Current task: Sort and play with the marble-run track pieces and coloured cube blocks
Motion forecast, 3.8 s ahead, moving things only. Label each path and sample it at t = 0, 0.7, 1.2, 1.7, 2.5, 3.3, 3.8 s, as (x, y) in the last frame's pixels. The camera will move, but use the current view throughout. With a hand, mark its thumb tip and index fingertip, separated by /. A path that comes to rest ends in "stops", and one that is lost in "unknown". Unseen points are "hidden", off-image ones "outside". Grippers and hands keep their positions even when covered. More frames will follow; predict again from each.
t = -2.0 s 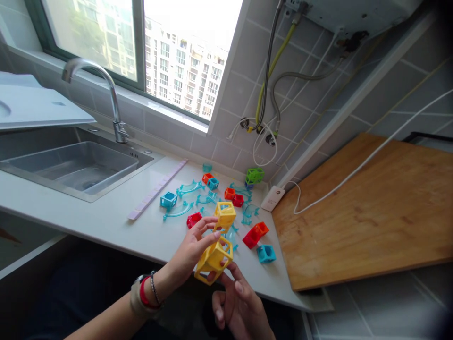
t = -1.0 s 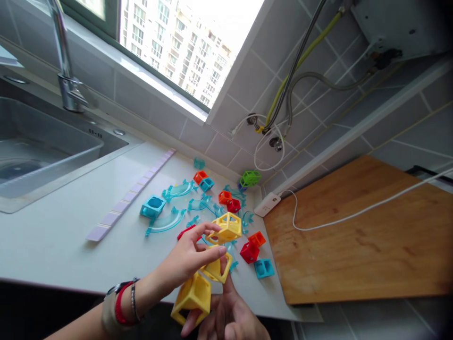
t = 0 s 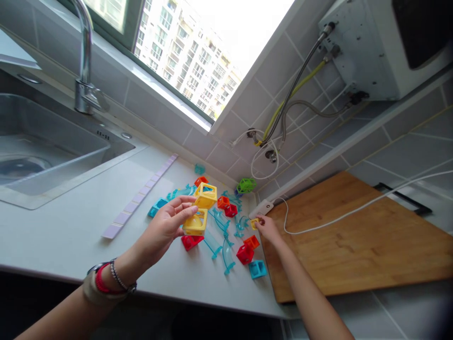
yellow cube block: (206, 195) (208, 197) (211, 211) (221, 211) (219, 186) (216, 190) (216, 190)
yellow cube block: (195, 221) (197, 222) (200, 232) (196, 232) (187, 220) (194, 216) (208, 238)
yellow cube block: hidden hidden hidden (203, 215) (195, 207) (190, 207) (194, 205)
left hand: (198, 207)/(197, 202) (199, 210)/(198, 203) (210, 220)/(208, 216) (206, 217)/(207, 204) (194, 205)/(194, 200) (197, 209)/(195, 198) (195, 205)/(196, 200)
right hand: (257, 223)/(255, 217) (255, 223)/(255, 222) (219, 228)/(219, 200) (226, 214)/(226, 200) (217, 186)/(224, 184) (185, 228)/(189, 197) (207, 247)/(207, 226)

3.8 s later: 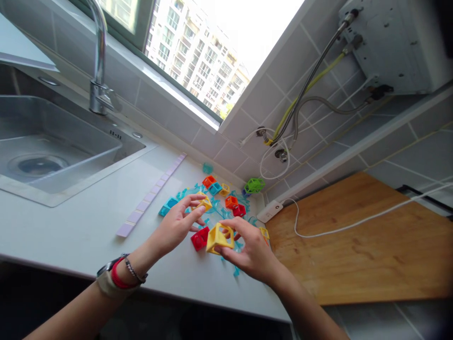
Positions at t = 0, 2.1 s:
yellow cube block: (220, 239) (254, 273)
yellow cube block: (204, 205) (184, 219)
right hand: (218, 248)/(218, 226) (199, 276)/(194, 274)

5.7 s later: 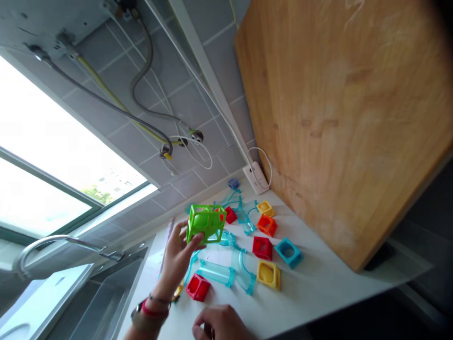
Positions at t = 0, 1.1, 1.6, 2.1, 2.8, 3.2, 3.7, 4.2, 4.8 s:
green cube block: (214, 231) (189, 331) (210, 334) (215, 295) outside outside (229, 287) (229, 286) (243, 269)
green cube block: (216, 217) (189, 304) (205, 314) (213, 273) (196, 301) (183, 305) (158, 325) (169, 327) (162, 330)
green cube block: (199, 218) (163, 307) outside (140, 300) (169, 271) (160, 274) (139, 295) (160, 296) (152, 302)
green cube block: (197, 234) (164, 338) outside (160, 313) (184, 276) (173, 281) (131, 318) (148, 317) (141, 324)
left hand: (202, 237)/(194, 228) outside/(159, 309) outside outside/(146, 309) (189, 314)/(176, 274) (175, 309)/(164, 279) (169, 325)/(146, 305) (180, 332)/(165, 309) (172, 332)/(157, 313)
right hand: (197, 333)/(193, 338) outside/(196, 332) (233, 322)/(226, 313) (243, 313)/(224, 290) outside/(204, 291) outside/(202, 297) (224, 293)/(224, 275) (232, 286)/(228, 276) (234, 283)/(238, 272)

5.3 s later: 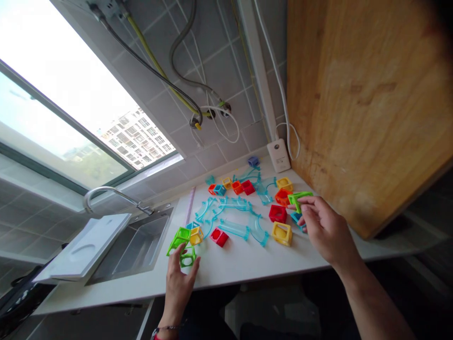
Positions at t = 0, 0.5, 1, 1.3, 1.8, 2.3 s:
green cube block: (300, 201) (294, 197) (294, 197) (309, 201) (311, 208) (311, 208)
green cube block: (188, 257) (188, 252) (194, 238) (197, 231) (208, 235) (204, 238)
green cube block: (183, 235) (183, 233) (183, 232) (184, 231) (197, 230) (193, 235)
right hand: (301, 207)/(296, 203) (294, 212)/(293, 205) (294, 209)/(292, 203) (296, 211)/(291, 210) outside/(157, 314) (194, 305)/(185, 298)

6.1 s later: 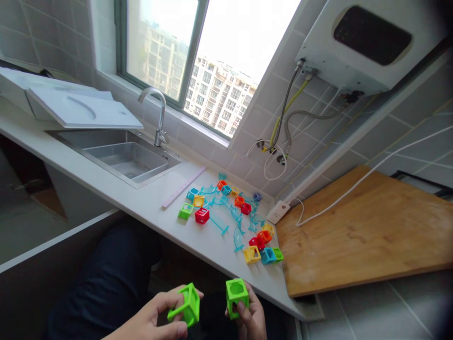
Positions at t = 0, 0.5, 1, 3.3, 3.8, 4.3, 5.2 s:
green cube block: (237, 297) (252, 202) stops
green cube block: (185, 306) hidden hidden hidden (227, 180) stops
small clear teal track piece: (222, 176) (222, 176) (222, 176) hidden hidden hidden (213, 169)
right hand: (241, 300)/(237, 283) (249, 202)/(251, 201) (238, 238)/(239, 228) unknown

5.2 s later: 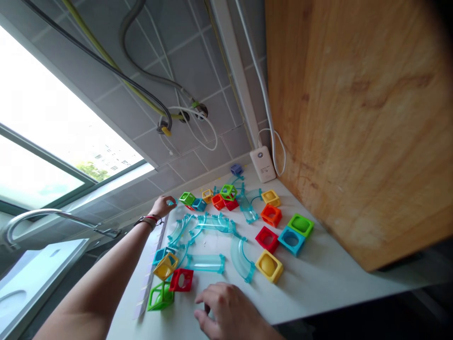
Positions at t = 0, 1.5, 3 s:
small clear teal track piece: (171, 202) (213, 248) (213, 248)
left hand: (177, 204)/(175, 203) (189, 247)/(189, 235) outside/(339, 333)
right hand: (199, 317)/(197, 300) (198, 318)/(196, 311) outside

